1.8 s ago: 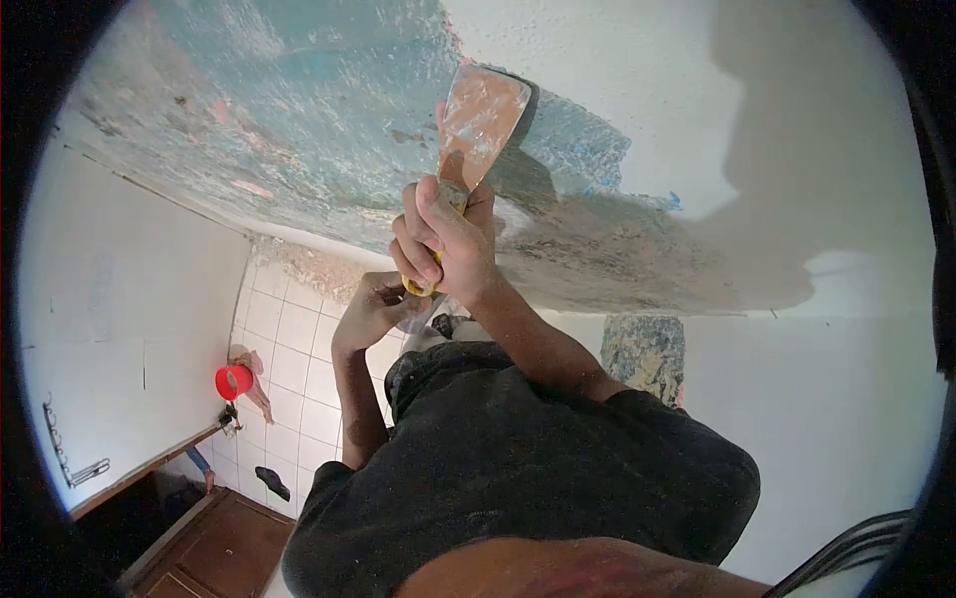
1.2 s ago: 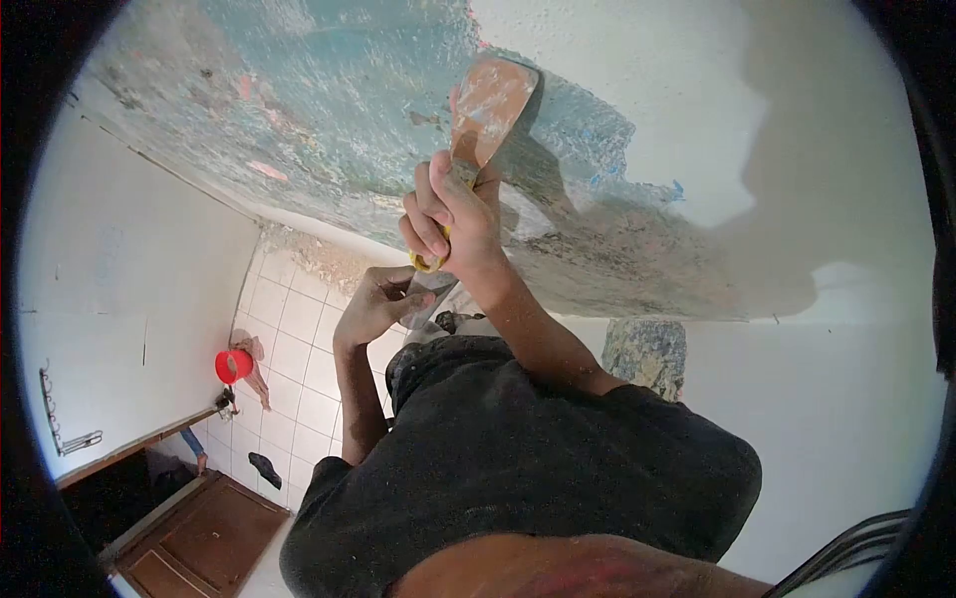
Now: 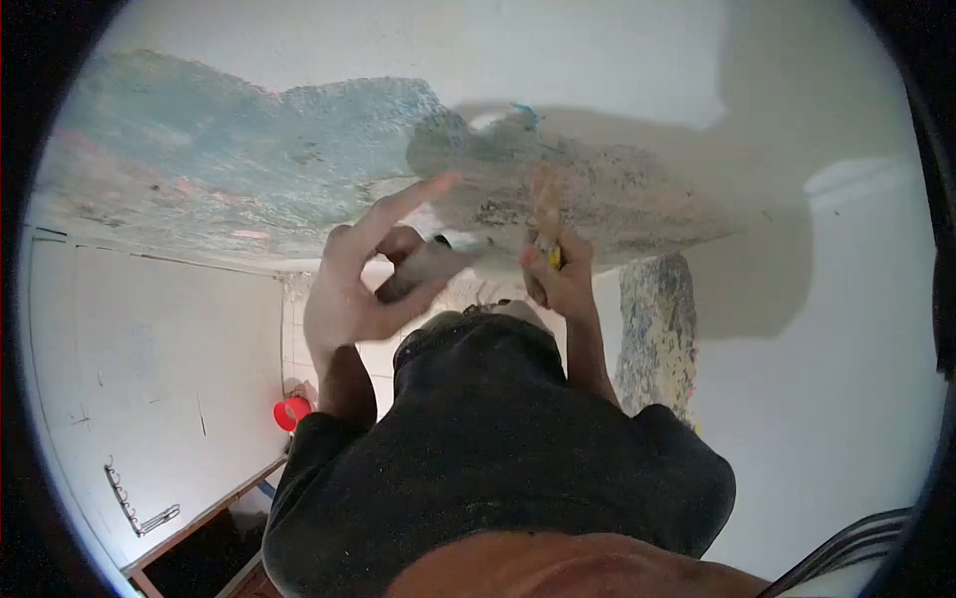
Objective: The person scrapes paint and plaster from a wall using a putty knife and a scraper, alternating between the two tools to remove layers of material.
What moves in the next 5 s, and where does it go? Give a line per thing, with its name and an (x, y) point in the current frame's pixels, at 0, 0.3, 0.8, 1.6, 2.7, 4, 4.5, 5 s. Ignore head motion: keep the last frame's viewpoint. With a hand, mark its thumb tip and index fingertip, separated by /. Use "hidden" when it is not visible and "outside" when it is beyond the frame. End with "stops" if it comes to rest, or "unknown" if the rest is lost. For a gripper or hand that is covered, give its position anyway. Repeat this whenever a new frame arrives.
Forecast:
rusty putty knife with yellow handle: (548, 221) (554, 205) (525, 201) (516, 183) (537, 189) (531, 202) (526, 198) (525, 195)
small flat scraper blade: (429, 269) (521, 403) (493, 303) (428, 280) (419, 278) (411, 254) stops
left hand: (433, 284)/(431, 188) (510, 435)/(506, 370) (456, 367)/(494, 312) (431, 297)/(448, 253) (416, 295)/(435, 248) (420, 270)/(409, 250) (418, 264)/(409, 244) (416, 261)/(408, 242)
right hand: (525, 246)/(521, 236) (530, 234)/(530, 232) (509, 229)/(500, 216) (510, 225)/(495, 181) (520, 226)/(515, 190) (514, 229)/(504, 203) (523, 229)/(503, 195) (505, 230)/(498, 195)

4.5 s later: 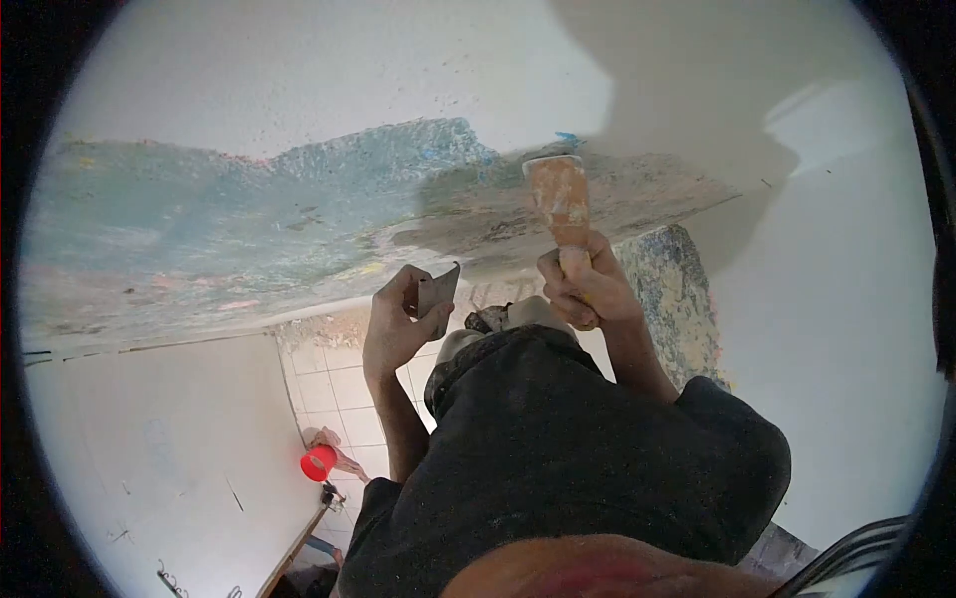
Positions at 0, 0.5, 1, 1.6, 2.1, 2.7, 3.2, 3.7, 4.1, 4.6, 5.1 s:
rusty putty knife with yellow handle: (568, 224) (566, 221) (566, 222) (563, 216) (557, 225) (546, 226) (551, 226) (546, 224) stops
small flat scraper blade: (436, 292) (436, 290) (442, 295) (447, 303) (453, 311) (442, 308) (440, 302) (445, 305) (448, 306) (438, 307) (446, 318)
left hand: (448, 306)/(432, 287) (445, 303)/(431, 285) (453, 309)/(439, 292) (458, 314)/(444, 298) (466, 321)/(449, 305) (453, 319)/(439, 302) (451, 316)/(438, 300) (455, 315)/(442, 300) (457, 317)/(444, 303) (448, 319)/(436, 305) (454, 327)/(442, 312)
right hand: (574, 258)/(540, 224) (556, 263)/(534, 225) (553, 265)/(536, 222) (552, 264)/(535, 221) (543, 265)/(527, 224) (541, 261)/(518, 229) (542, 263)/(521, 226) (536, 261)/(516, 230) (535, 264)/(514, 224) (531, 261)/(507, 225) (525, 256)/(503, 231)

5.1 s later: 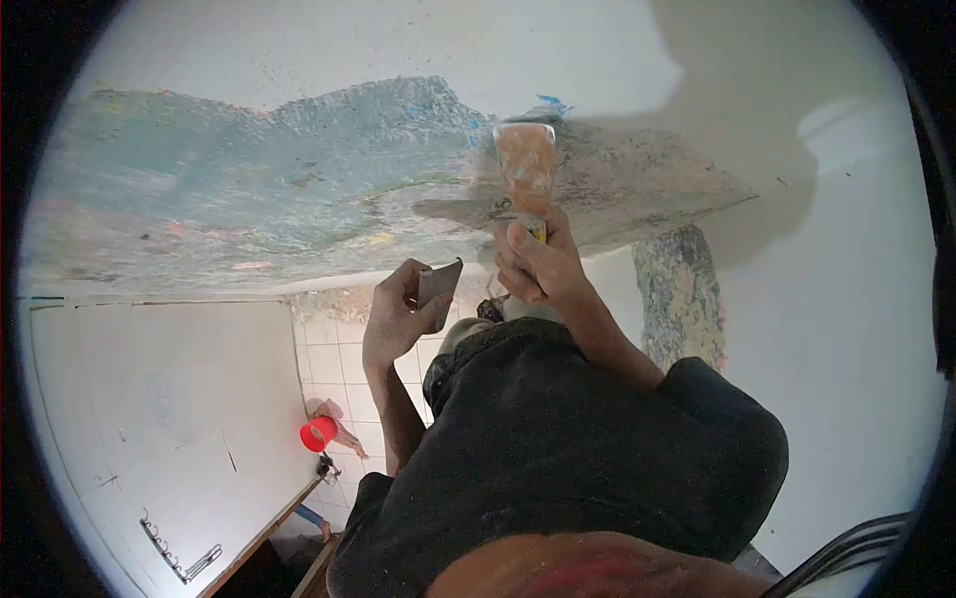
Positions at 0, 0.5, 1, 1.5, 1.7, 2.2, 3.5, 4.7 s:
small flat scraper blade: (438, 287) (428, 294) (427, 291) (423, 294) (421, 293) (429, 289) (412, 296) (412, 300)
left hand: (444, 297)/(435, 281) (438, 303)/(425, 288) (438, 299)/(426, 285) (435, 302)/(421, 287) (433, 299)/(419, 286) (441, 296)/(427, 281) (423, 305)/(409, 292) (424, 309)/(409, 295)
right hand: (510, 223)/(491, 198) (502, 227)/(478, 203) (501, 227)/(483, 212) (497, 220)/(481, 209) (501, 222)/(485, 202) (495, 221)/(484, 182) (497, 215)/(485, 223) (496, 209)/(473, 195)

